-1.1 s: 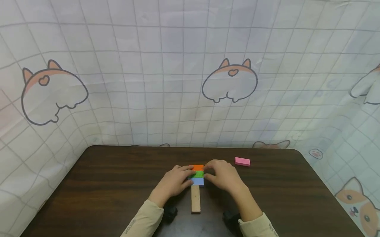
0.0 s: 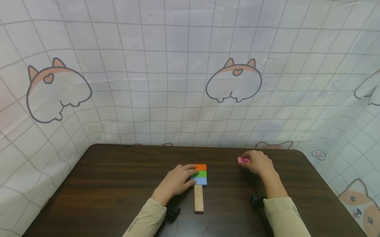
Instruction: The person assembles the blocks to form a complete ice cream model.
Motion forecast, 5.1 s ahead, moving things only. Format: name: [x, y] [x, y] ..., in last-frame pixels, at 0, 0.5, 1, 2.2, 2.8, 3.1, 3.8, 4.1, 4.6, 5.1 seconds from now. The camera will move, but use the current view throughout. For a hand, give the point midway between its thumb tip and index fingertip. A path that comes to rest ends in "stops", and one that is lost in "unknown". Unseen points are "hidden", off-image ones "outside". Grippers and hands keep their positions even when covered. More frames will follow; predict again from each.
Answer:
pink block: [245, 161] [244, 161] [242, 160] [229, 159] [222, 160] [220, 160] [214, 160] [210, 160] [207, 161] [205, 161]
right hand: [240, 159] [240, 160] [239, 159] [227, 158] [221, 158] [219, 158] [212, 158] [209, 159] [206, 160] [205, 161]

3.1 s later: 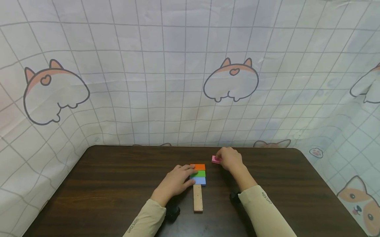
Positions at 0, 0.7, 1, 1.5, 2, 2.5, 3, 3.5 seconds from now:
pink block: [218, 159] [212, 160] [208, 160] [205, 160] [203, 160] [202, 161] [200, 161] [197, 161]
right hand: [217, 157] [210, 158] [207, 159] [205, 160] [203, 161] [202, 160] [199, 160] [197, 161]

